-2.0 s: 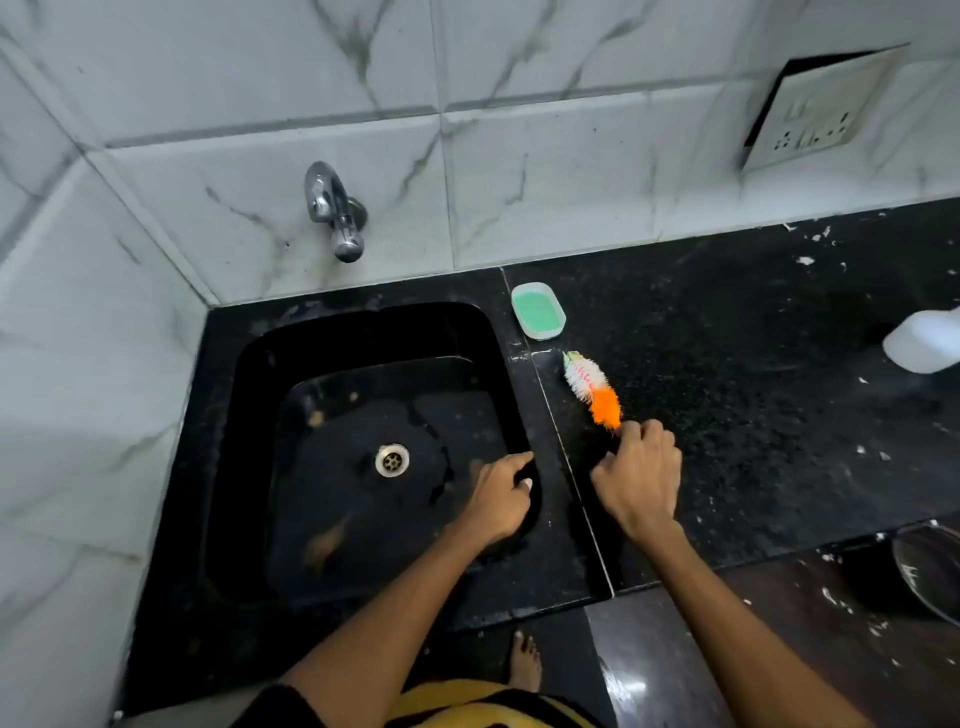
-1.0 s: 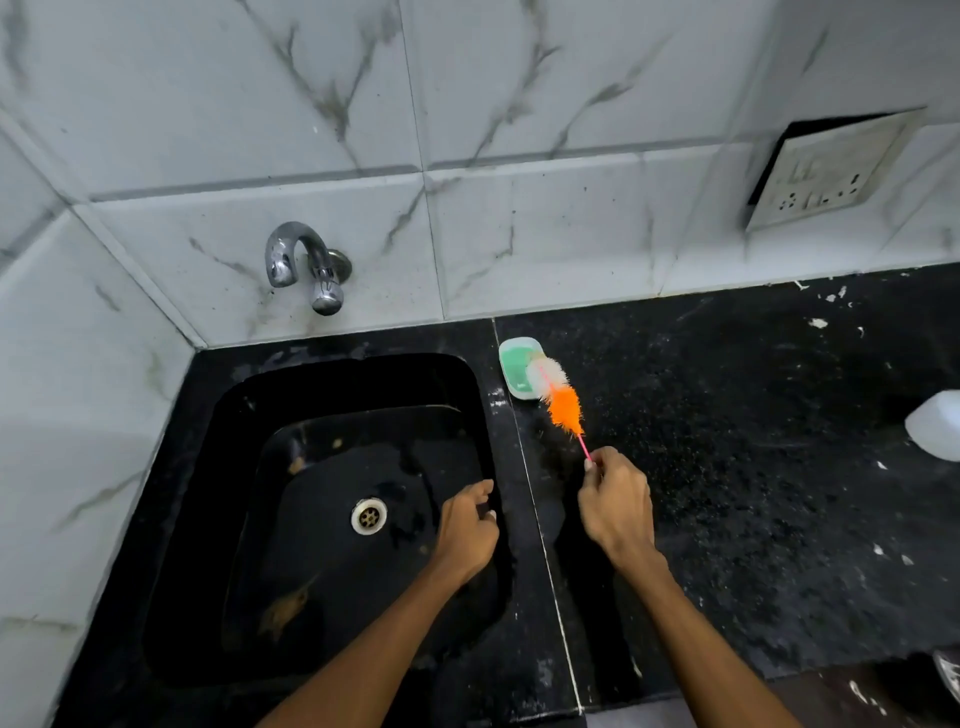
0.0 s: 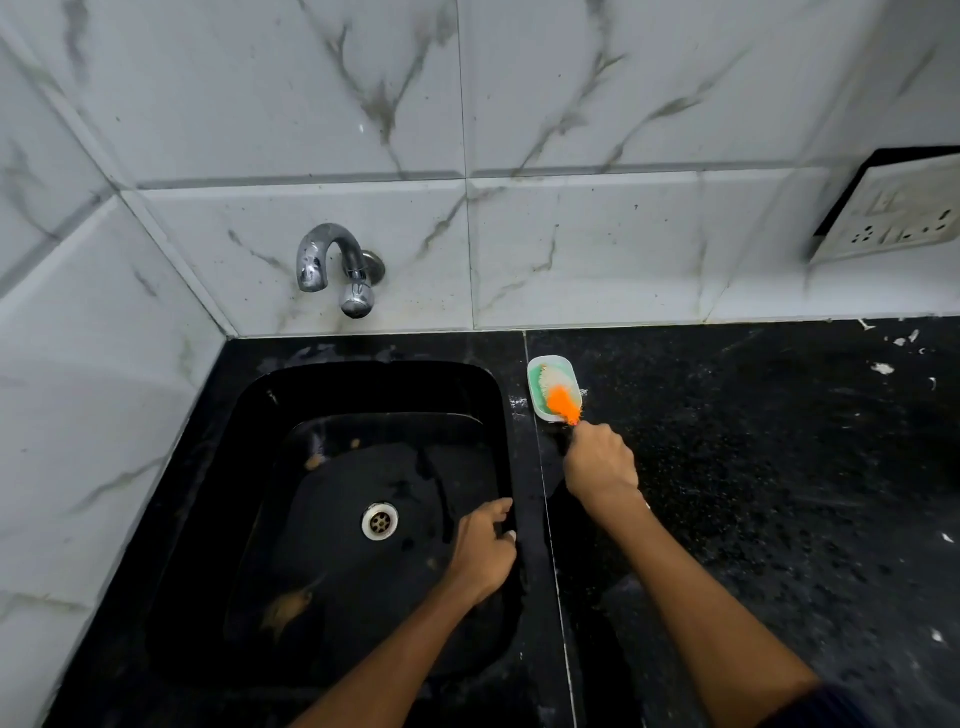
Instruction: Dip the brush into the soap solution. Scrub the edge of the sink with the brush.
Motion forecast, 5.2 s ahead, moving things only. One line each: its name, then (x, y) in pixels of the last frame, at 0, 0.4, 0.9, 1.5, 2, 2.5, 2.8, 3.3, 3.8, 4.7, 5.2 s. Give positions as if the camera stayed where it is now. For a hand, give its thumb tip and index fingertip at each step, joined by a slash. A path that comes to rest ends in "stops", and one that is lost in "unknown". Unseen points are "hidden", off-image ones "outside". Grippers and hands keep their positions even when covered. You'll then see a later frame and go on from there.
orange and white bottle brush: (566, 407) (565, 412) (565, 410) (569, 390) (572, 407) (570, 404) (568, 406) (572, 402) (532, 409) (217, 522) (237, 519)
left hand: (507, 534)/(508, 501) (512, 534)/(508, 501) (512, 533)/(506, 498) (513, 536)/(506, 502) (514, 534)/(507, 503) (513, 532)/(506, 502) (512, 534)/(505, 502) (518, 536)/(511, 504) (469, 563)/(466, 534) (184, 646)/(172, 571) (201, 596)/(171, 538)
right hand: (587, 445)/(580, 445) (597, 449)/(573, 452) (582, 446)/(575, 451) (609, 428)/(608, 439) (592, 445)/(600, 439) (595, 430)/(590, 431) (591, 436)/(598, 430) (591, 440)/(594, 443) (563, 449)/(560, 453) (257, 544)/(262, 552) (282, 543)/(280, 543)

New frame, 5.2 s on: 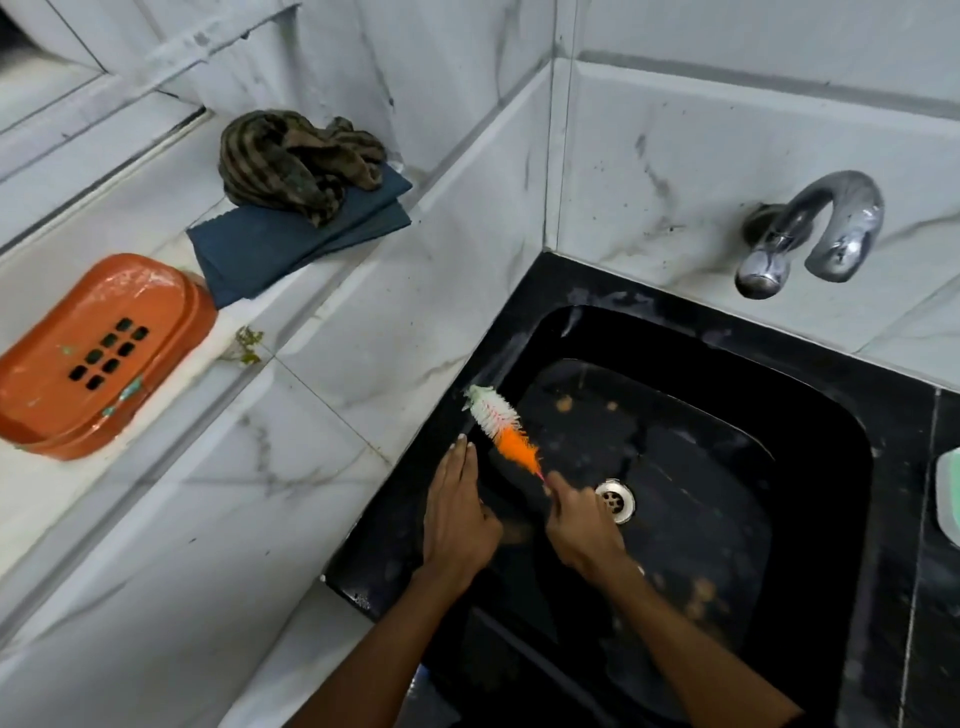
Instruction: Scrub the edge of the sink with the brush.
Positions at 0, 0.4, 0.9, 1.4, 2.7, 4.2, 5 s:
orange and white bottle brush: (519, 449) (548, 410) (564, 374) (618, 363) (653, 362) (738, 411) (723, 392)
left hand: (477, 507)/(465, 439) (487, 491)/(474, 426) (497, 464)/(488, 405) (505, 455)/(494, 395) (524, 437)/(507, 378) (617, 597)/(617, 532) (621, 605)/(613, 534)
right hand: (554, 497)/(550, 494) (578, 454)/(575, 450) (598, 418)/(593, 410) (623, 408)/(617, 406) (660, 411)/(657, 408) (746, 462)/(736, 460) (755, 448)/(750, 440)

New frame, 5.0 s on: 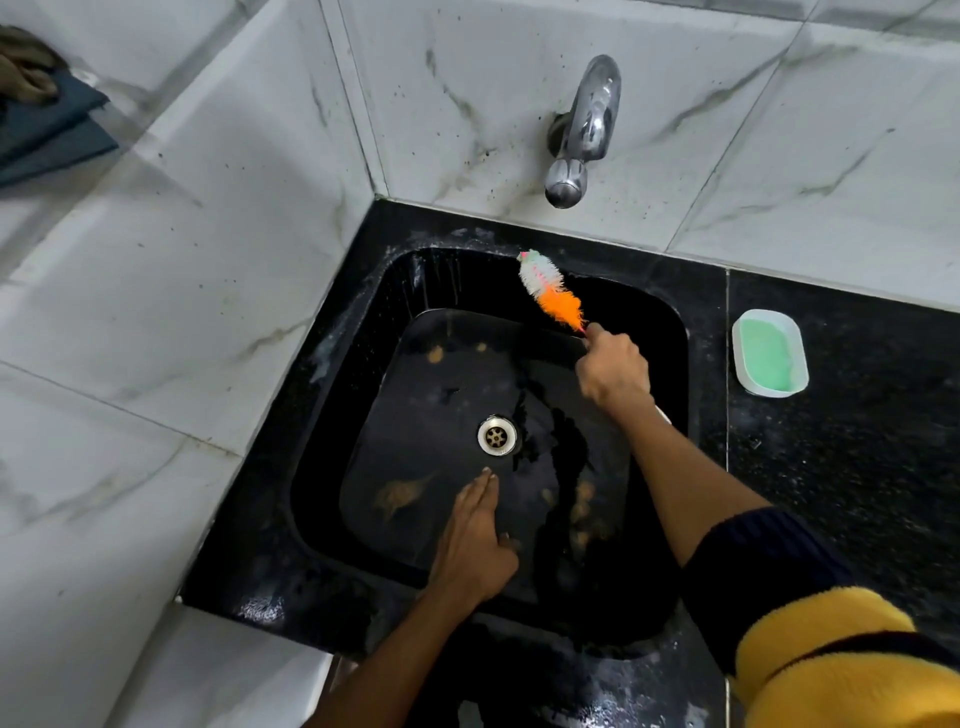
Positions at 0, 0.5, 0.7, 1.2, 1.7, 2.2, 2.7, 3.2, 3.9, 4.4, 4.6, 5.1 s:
orange and white bottle brush: (562, 308) (573, 308) (543, 289) (598, 270) (560, 270) (640, 297) (688, 322) (648, 326) (711, 345) (715, 346) (709, 380) (714, 439)
right hand: (596, 352)/(592, 347) (598, 358)/(595, 354) (581, 328)/(578, 324) (644, 289)/(638, 282) (609, 281)/(605, 278) (685, 303)/(692, 304) (743, 348)/(743, 349) (688, 364)/(686, 370) (764, 366)/(772, 360) (772, 357)/(778, 341) (769, 362)/(773, 348) (771, 398)/(768, 384)

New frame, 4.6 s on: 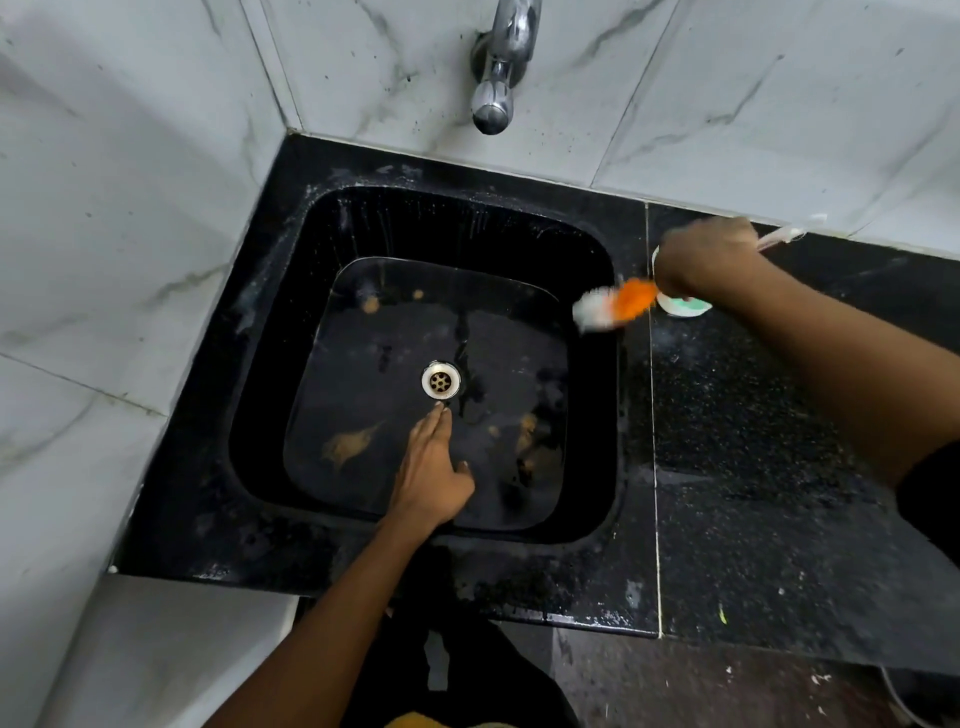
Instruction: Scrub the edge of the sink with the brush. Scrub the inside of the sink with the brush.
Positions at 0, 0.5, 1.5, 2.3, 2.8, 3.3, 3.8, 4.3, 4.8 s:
orange and white bottle brush: (634, 299) (640, 352) (636, 270) (638, 447) (613, 525) (590, 538) (344, 512) (327, 453) (313, 372)
left hand: (460, 459)/(439, 404) (464, 463)/(447, 406) (466, 468)/(452, 409) (470, 472)/(461, 413) (467, 474)/(458, 420) (430, 482)/(423, 441) (265, 495)/(267, 461) (233, 505)/(220, 462) (251, 495)/(220, 445)
right hand: (684, 276)/(687, 265) (686, 308)/(684, 298) (682, 276)/(682, 268) (672, 403)/(668, 403) (625, 490)/(625, 493) (607, 524)/(607, 539) (395, 510)/(398, 520) (379, 478)/(378, 480) (361, 402)/(354, 400)

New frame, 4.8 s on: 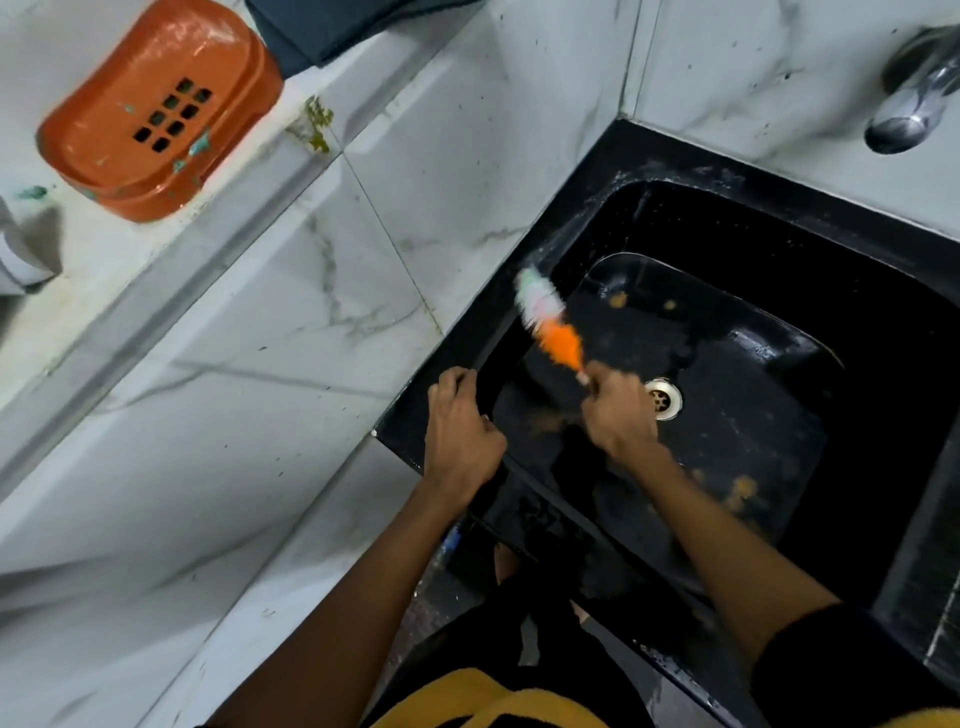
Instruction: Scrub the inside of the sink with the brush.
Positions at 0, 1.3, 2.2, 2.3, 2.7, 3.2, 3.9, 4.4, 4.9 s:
orange and white bottle brush: (561, 344) (536, 426) (594, 352) (574, 369) (572, 463) (537, 413) (593, 485) (592, 490) (566, 343)
left hand: (482, 426)/(473, 375) (471, 429)/(462, 375) (471, 432)/(464, 376) (471, 430)/(463, 377) (478, 434)/(465, 382) (484, 435)/(462, 376) (519, 449)/(502, 391) (521, 451)/(513, 397) (499, 410)/(502, 358)
right hand: (592, 388)/(586, 383) (567, 449)/(563, 448) (616, 379)/(619, 395) (599, 405)/(605, 417) (610, 478)/(623, 488) (574, 441)/(565, 449) (630, 502)/(641, 515) (628, 512)/(637, 525) (563, 380)/(554, 398)

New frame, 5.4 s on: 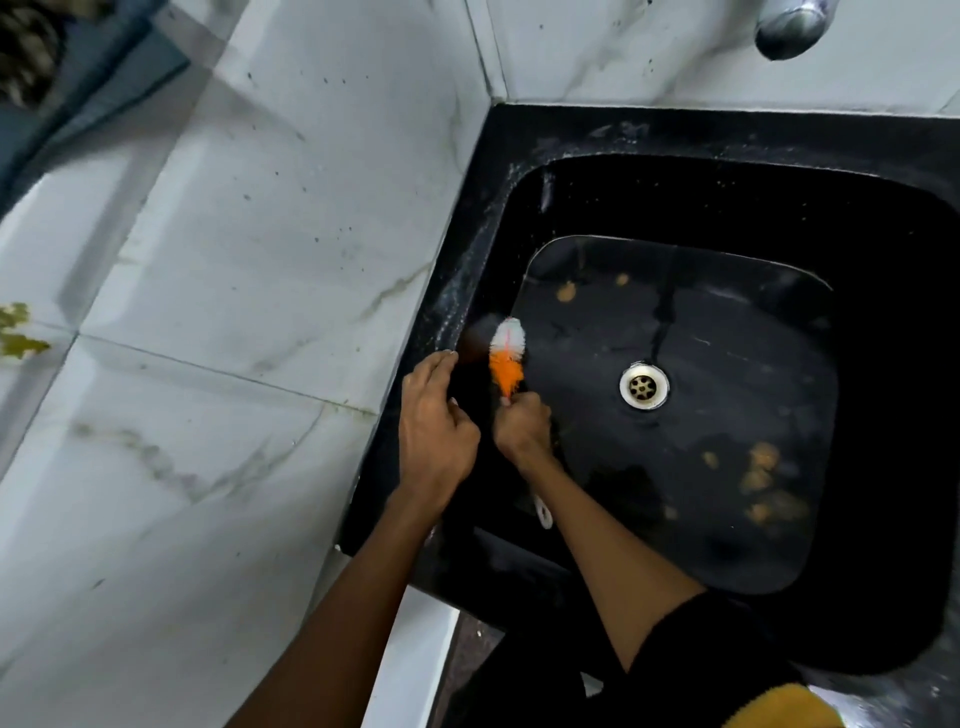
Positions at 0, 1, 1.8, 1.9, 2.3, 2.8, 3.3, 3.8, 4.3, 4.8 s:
orange and white bottle brush: (507, 372) (521, 281) (574, 196) (598, 187) (628, 217) (624, 218) (596, 178) (718, 202) (700, 206) (663, 195)
left hand: (445, 415)/(449, 356) (478, 325)/(488, 274) (498, 322)/(489, 264) (498, 321)/(488, 262) (501, 325)/(487, 264) (513, 324)/(496, 269) (520, 335)/(503, 283) (596, 445)/(580, 388) (630, 473)/(609, 410) (625, 470)/(602, 409)
right hand: (507, 401)/(500, 419) (514, 308)/(503, 318) (611, 175)/(610, 169) (641, 160)/(644, 154) (631, 155)/(632, 160) (646, 154)/(644, 155) (640, 143)/(641, 146) (750, 151)/(751, 145) (731, 163)/(731, 162) (701, 158)/(704, 146)

